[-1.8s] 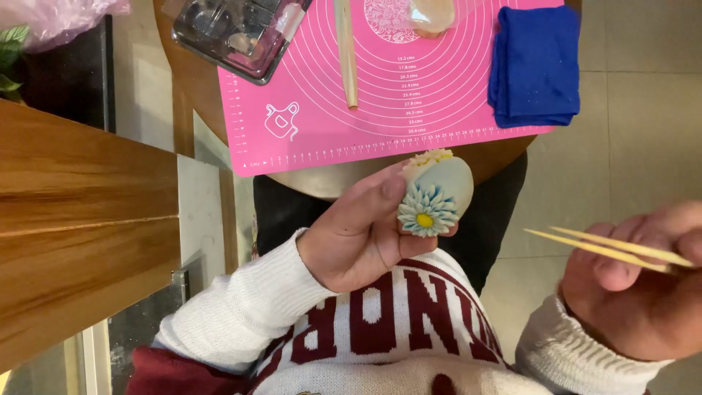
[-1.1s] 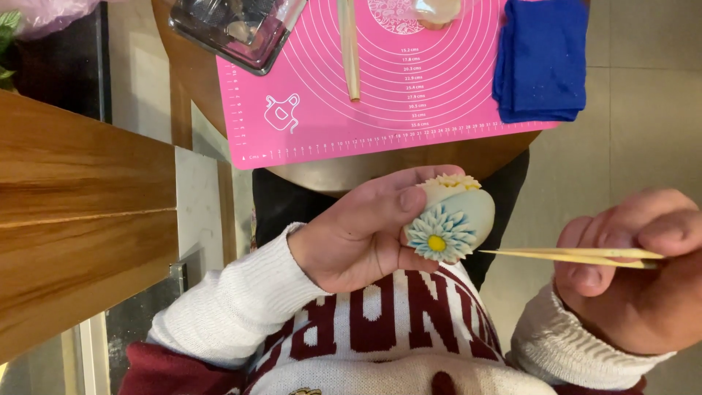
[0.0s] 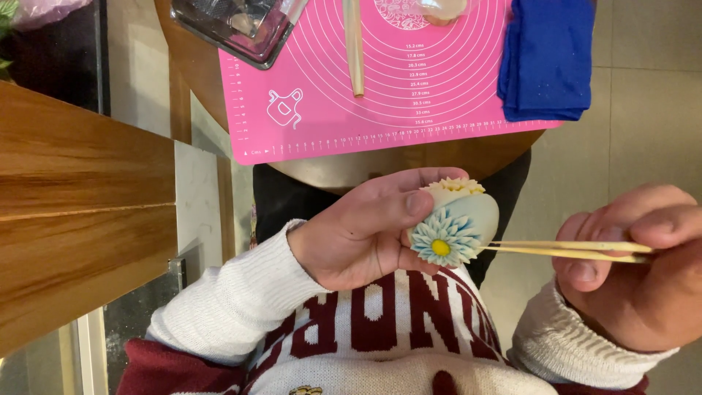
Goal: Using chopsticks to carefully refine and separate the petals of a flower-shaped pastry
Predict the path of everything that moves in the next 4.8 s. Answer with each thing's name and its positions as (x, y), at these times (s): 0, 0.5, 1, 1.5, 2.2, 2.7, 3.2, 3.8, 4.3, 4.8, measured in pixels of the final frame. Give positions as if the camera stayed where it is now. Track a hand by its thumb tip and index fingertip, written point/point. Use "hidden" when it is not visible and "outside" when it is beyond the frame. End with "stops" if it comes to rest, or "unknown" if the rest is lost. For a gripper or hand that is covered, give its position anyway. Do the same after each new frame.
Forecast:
round pastry with blue and cream flowers: (454, 223) (451, 235) (430, 194) (432, 183) (443, 201) (422, 193) (449, 207) (440, 203) stops
pair of pointed wooden chopsticks: (598, 250) (614, 274) (668, 171) (645, 105) (594, 232) (609, 225) (626, 232) (594, 246) (590, 243) (588, 244)
left hand: (426, 202)/(463, 179) (424, 216)/(468, 183) (404, 196)/(424, 132) (410, 178)/(422, 135) (416, 192)/(440, 148) (389, 192)/(426, 135) (418, 209)/(452, 148) (405, 189)/(450, 159) (410, 191)/(450, 153) (410, 193)/(451, 157)
right hand: (698, 247)/(642, 237) (698, 264)/(667, 271) (623, 127)/(594, 172) (588, 83)/(585, 94) (675, 222)/(635, 224) (613, 200)/(576, 213) (538, 197)/(526, 223) (598, 224)/(639, 243) (622, 234)/(635, 235) (565, 238)/(664, 226)

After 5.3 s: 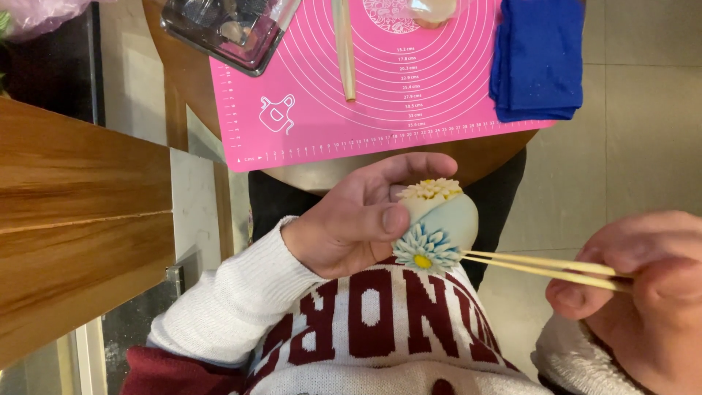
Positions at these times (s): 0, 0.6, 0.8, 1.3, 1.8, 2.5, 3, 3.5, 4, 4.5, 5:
round pastry with blue and cream flowers: (437, 226) (441, 234) (441, 234) (442, 230) (436, 208) (439, 233) (443, 254) (442, 259) (441, 262) (438, 272) (433, 258)
pair of pointed wooden chopsticks: (576, 272) (582, 279) (582, 277) (582, 272) (591, 260) (610, 271) (591, 286) (585, 289) (581, 290) (574, 294) (614, 296)
left hand: (403, 216)/(450, 169) (407, 229)/(458, 174) (407, 229)/(457, 175) (413, 226)/(452, 173) (406, 195)/(435, 161) (414, 224)/(446, 177) (416, 235)/(458, 195) (417, 240)/(459, 202) (415, 242)/(460, 202) (410, 257)/(463, 208) (407, 249)/(454, 194)
right hand: (561, 257)/(659, 252) (550, 279)/(668, 261) (551, 278)/(667, 265) (564, 271)/(624, 262) (658, 270)/(633, 250) (598, 305)/(663, 252) (659, 285)/(642, 281) (674, 289)/(644, 275) (655, 282)/(630, 274) (666, 288)/(618, 275) (654, 341)/(654, 303)

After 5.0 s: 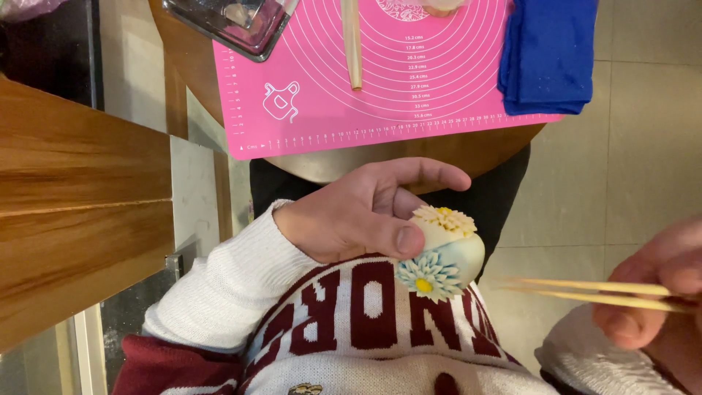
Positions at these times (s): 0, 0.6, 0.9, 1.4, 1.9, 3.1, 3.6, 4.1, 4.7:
round pastry with blue and cream flowers: (441, 252) (442, 247) (442, 246) (442, 244) (444, 249) (449, 240) (446, 230) (433, 201) (437, 185)
pair of pointed wooden chopsticks: (620, 294) (593, 281) (582, 276) (580, 280) (584, 286) (581, 291) (596, 286) (642, 131) (663, 130)
left hand: (416, 242)/(462, 188) (419, 237)/(458, 181) (421, 236)/(457, 181) (417, 241)/(460, 177) (419, 250)/(464, 179) (427, 233)/(456, 178) (425, 221)/(451, 170) (411, 181)/(441, 160) (417, 171)/(436, 146)
right hand: (658, 340)/(661, 301) (668, 273)/(625, 259) (658, 268)/(614, 252) (661, 274)/(614, 261) (622, 288)/(623, 268) (567, 304)/(589, 299) (660, 284)/(613, 286) outside/(674, 128) (675, 107)/(655, 112)

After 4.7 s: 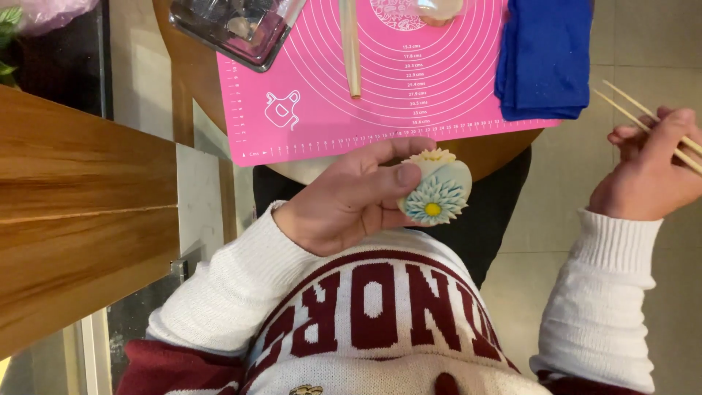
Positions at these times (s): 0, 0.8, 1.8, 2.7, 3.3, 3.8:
round pastry with blue and cream flowers: (435, 188) (429, 166) (435, 203) (423, 179) (430, 208) (439, 233)
pair of pointed wooden chopsticks: (661, 133) (636, 137) (611, 282) (621, 223) (593, 247) (577, 264)
left hand: (414, 174)/(434, 150) (413, 159)/(413, 124) (407, 181)/(455, 158) (410, 178)/(418, 127) (418, 209)/(443, 159) (426, 231)/(461, 174)
right hand: (673, 110)/(653, 115) (634, 110)/(616, 113) outside/(661, 284) (693, 234)/(649, 217) (677, 246)/(627, 234) (673, 254)/(621, 251)

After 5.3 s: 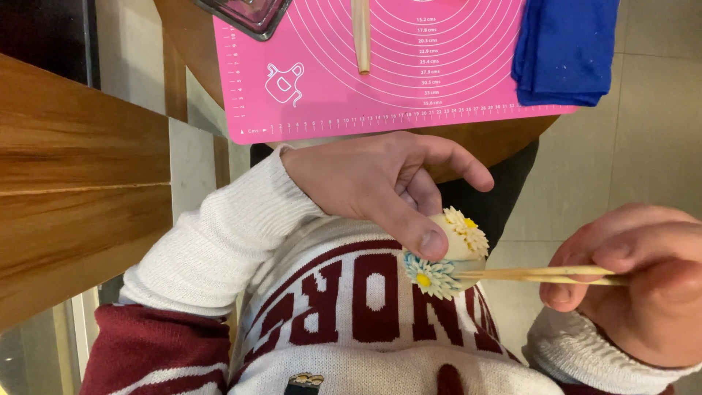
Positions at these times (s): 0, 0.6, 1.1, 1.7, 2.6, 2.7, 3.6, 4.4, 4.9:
round pastry with blue and cream flowers: (448, 252) (448, 257) (438, 248) (440, 214) (462, 176) (453, 177) (428, 180) (458, 215) (457, 226)
pair of pointed wooden chopsticks: (581, 275) (581, 278) (625, 282) (605, 252) (634, 165) (613, 164) (567, 153) (611, 255) (594, 255)
left hand: (440, 252)/(487, 195) (439, 258)/(486, 198) (427, 253)/(476, 184) (425, 222)/(458, 144) (441, 198)/(453, 99) (433, 207)/(452, 88) (415, 192)/(425, 109) (434, 228)/(466, 133) (435, 239)/(468, 144)
right hand: (681, 271)/(609, 257) (678, 280)/(606, 261) (659, 306)/(647, 293) (679, 279)/(667, 261) (533, 143)/(507, 169) (525, 137)/(501, 165) (507, 138)/(506, 151) (584, 268)/(681, 280) (662, 229)/(644, 281)

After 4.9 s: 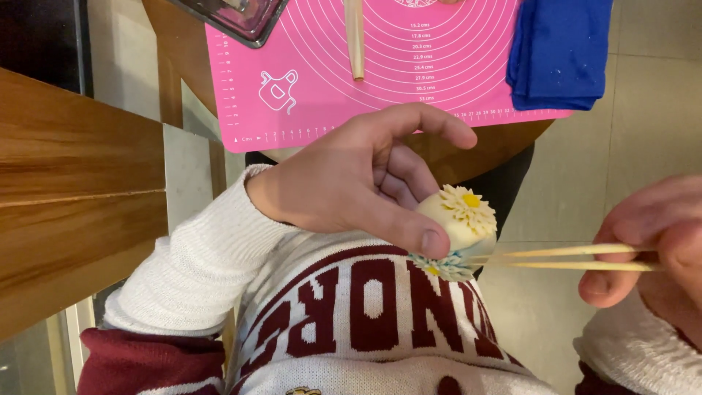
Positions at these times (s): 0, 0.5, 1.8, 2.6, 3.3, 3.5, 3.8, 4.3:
round pastry with blue and cream flowers: (455, 232) (455, 231) (459, 239) (461, 243) (460, 229) (458, 227) (458, 203) (445, 185)
pair of pointed wooden chopsticks: (592, 258) (586, 256) (578, 278) (578, 290) (587, 292) (605, 291) (614, 249) outside
left hand: (434, 246)/(465, 149) (437, 245)/(466, 150) (438, 257)/(471, 152) (446, 257)/(470, 162) (445, 245)/(460, 151) (442, 241)/(456, 149) (444, 221)/(451, 135) (430, 188)/(438, 129)
right hand: (661, 232)/(643, 284) (646, 271)/(653, 244) (619, 267)/(585, 315) (561, 299)/(617, 303) (586, 338)/(603, 302) (606, 318)/(609, 287) (684, 299)/(669, 262) outside/(673, 93)

